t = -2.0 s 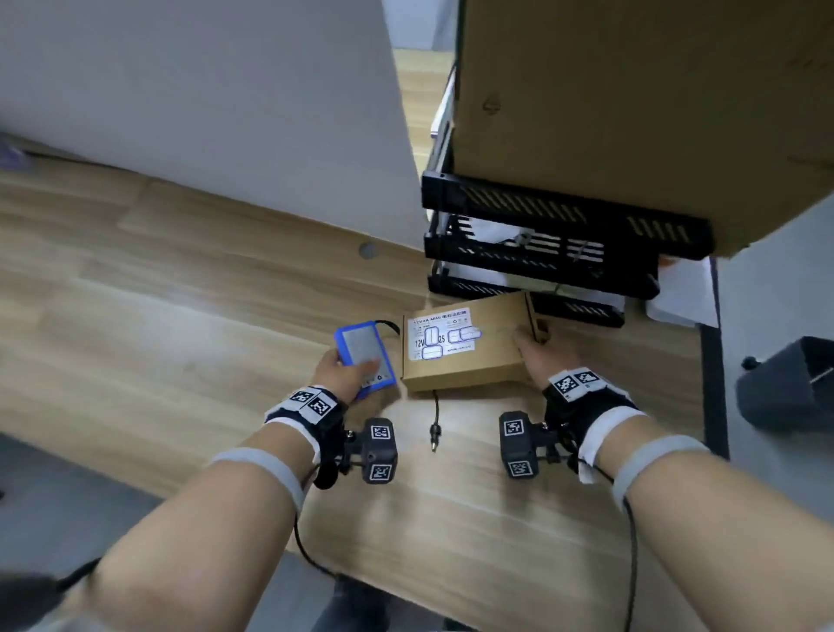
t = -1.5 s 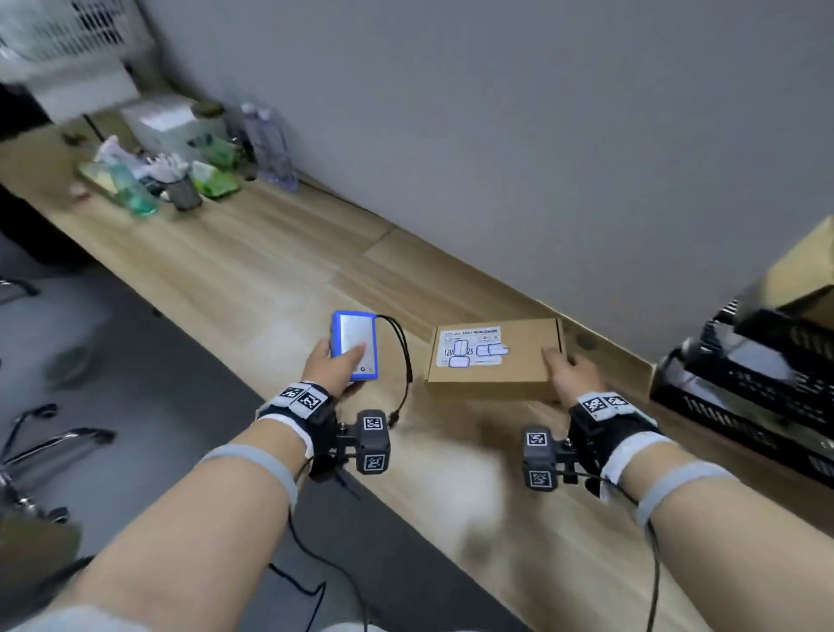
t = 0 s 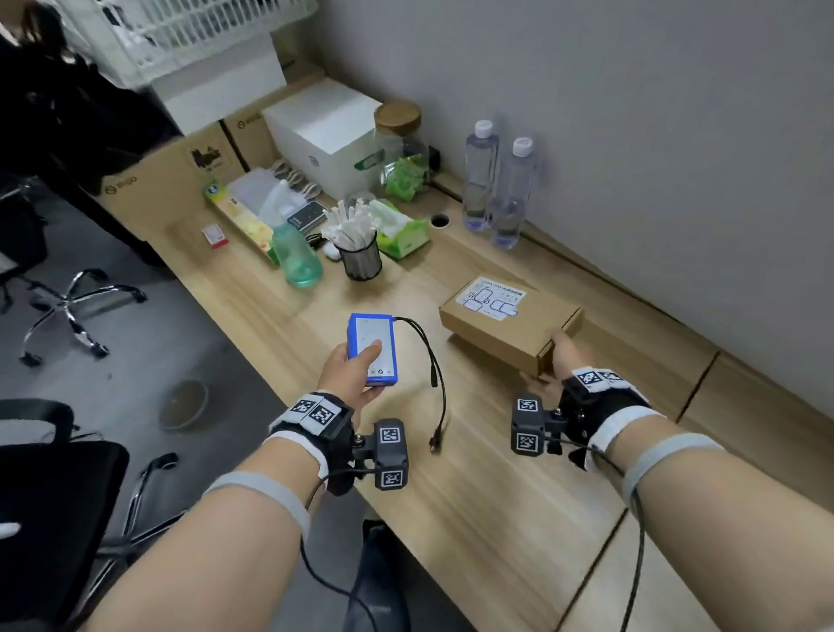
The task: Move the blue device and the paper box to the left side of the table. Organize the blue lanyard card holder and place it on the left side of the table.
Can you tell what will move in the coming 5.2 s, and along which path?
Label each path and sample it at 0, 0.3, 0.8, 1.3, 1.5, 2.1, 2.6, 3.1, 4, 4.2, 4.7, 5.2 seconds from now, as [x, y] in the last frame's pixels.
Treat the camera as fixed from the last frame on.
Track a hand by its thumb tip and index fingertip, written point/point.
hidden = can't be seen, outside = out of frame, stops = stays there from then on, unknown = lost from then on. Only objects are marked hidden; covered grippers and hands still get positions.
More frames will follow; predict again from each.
blue battery device with black cable: [373, 348] [373, 320] [391, 311] [406, 309] [408, 307] [409, 294] stops
small brown paper box with white label: [509, 321] [485, 290] [480, 260] stops
left hand: [378, 345]/[375, 343] [361, 303]/[362, 306] [377, 290]/[381, 293] [408, 290]/[402, 296] [410, 299]/[406, 298] [405, 304]/[393, 298] [469, 337]/[470, 338] outside outside outside outside outside
right hand: [541, 330]/[544, 340] [498, 296]/[499, 308] [447, 309]/[456, 302] [446, 315]/[446, 319] [454, 308]/[450, 309] [442, 312]/[440, 304] [541, 390]/[536, 384] outside outside outside outside outside

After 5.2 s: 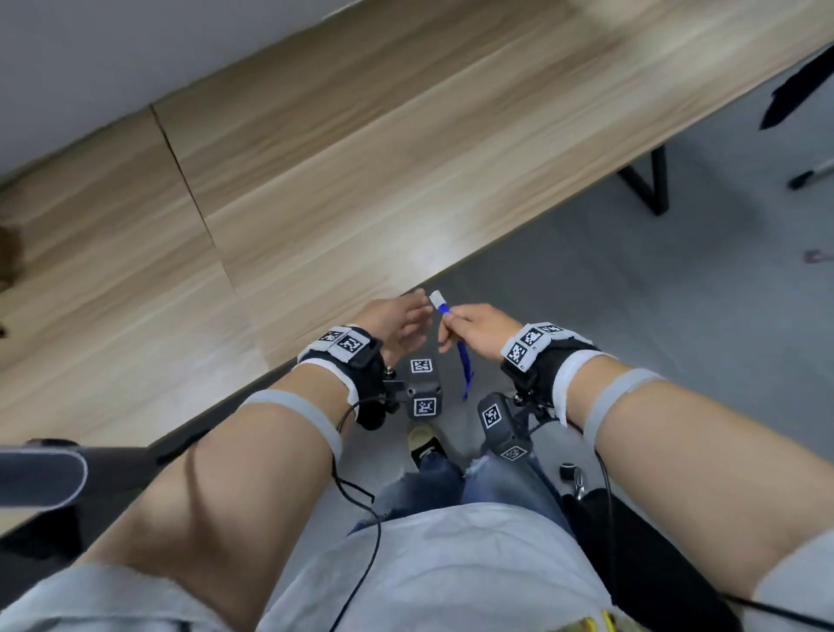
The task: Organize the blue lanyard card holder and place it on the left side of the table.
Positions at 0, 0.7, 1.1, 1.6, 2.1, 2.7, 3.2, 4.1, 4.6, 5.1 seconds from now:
blue lanyard card holder: [465, 367] [528, 294] [501, 186] [354, 175] [140, 197] outside outside outside outside outside
left hand: [421, 292]/[426, 305] [594, 147]/[575, 167] [518, 91]/[531, 106] [331, 40]/[360, 54] [165, 240]/[136, 212] outside outside outside outside outside
right hand: [445, 317]/[440, 344] outside outside [288, 16]/[347, 57] outside outside outside outside outside outside

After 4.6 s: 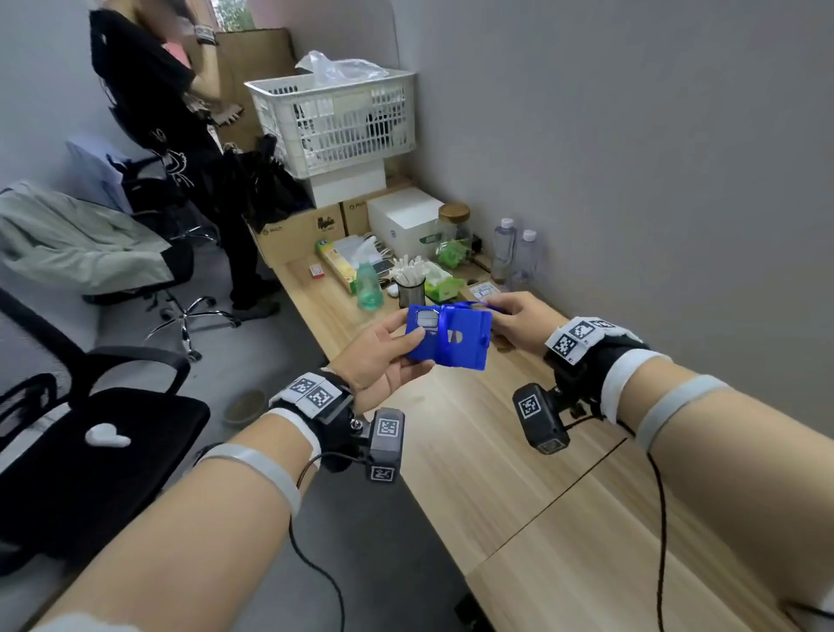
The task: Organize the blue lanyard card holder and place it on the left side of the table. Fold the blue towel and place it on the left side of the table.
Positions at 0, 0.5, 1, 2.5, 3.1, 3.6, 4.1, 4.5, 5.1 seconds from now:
blue lanyard card holder: [448, 336] [432, 336] [429, 353] [400, 326] stops
left hand: [424, 332]/[434, 312] [423, 343]/[417, 337] [404, 361]/[407, 348] [465, 354]/[469, 352] outside unknown
right hand: [475, 309]/[476, 328] [451, 343]/[455, 342] [430, 348]/[420, 342] [509, 380]/[507, 379] unknown

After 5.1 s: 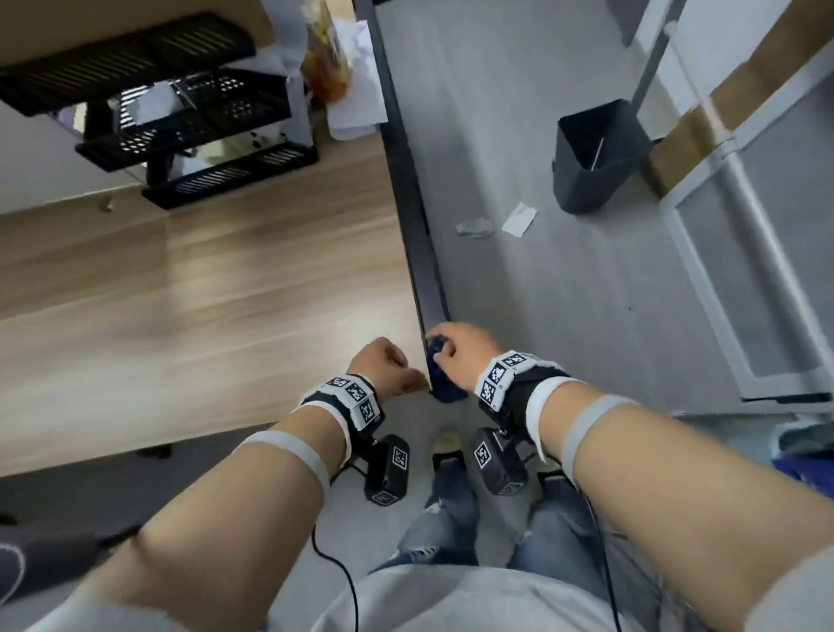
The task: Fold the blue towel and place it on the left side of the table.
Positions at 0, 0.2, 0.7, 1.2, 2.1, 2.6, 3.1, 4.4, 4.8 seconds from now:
dark blue towel: [443, 374] [443, 383] [436, 383] [478, 414] [7, 413] [50, 385] outside [39, 377] [66, 370]
left hand: [431, 380]/[407, 370] [417, 382]/[408, 404] [412, 388]/[417, 391] [434, 385]/[446, 391] outside outside outside outside outside
right hand: [442, 355]/[430, 340] [441, 354]/[446, 358] [455, 388]/[461, 399] [443, 385]/[462, 398] outside outside outside outside outside

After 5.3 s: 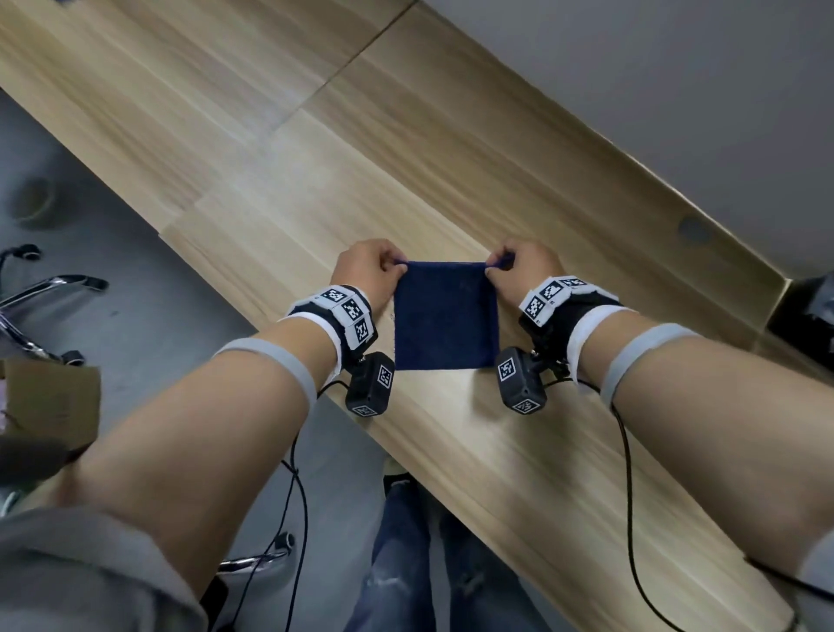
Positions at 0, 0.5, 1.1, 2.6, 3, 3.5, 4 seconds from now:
dark blue towel: [446, 315] [448, 317] [448, 343] [86, 181] [26, 56] outside outside
left hand: [400, 266]/[405, 265] [407, 271]/[407, 271] [415, 362]/[392, 341] [42, 191]/[40, 187] outside outside outside
right hand: [495, 272]/[489, 269] [497, 277]/[495, 272] [498, 364]/[513, 349] [136, 151]/[128, 148] [82, 44]/[72, 40] outside outside

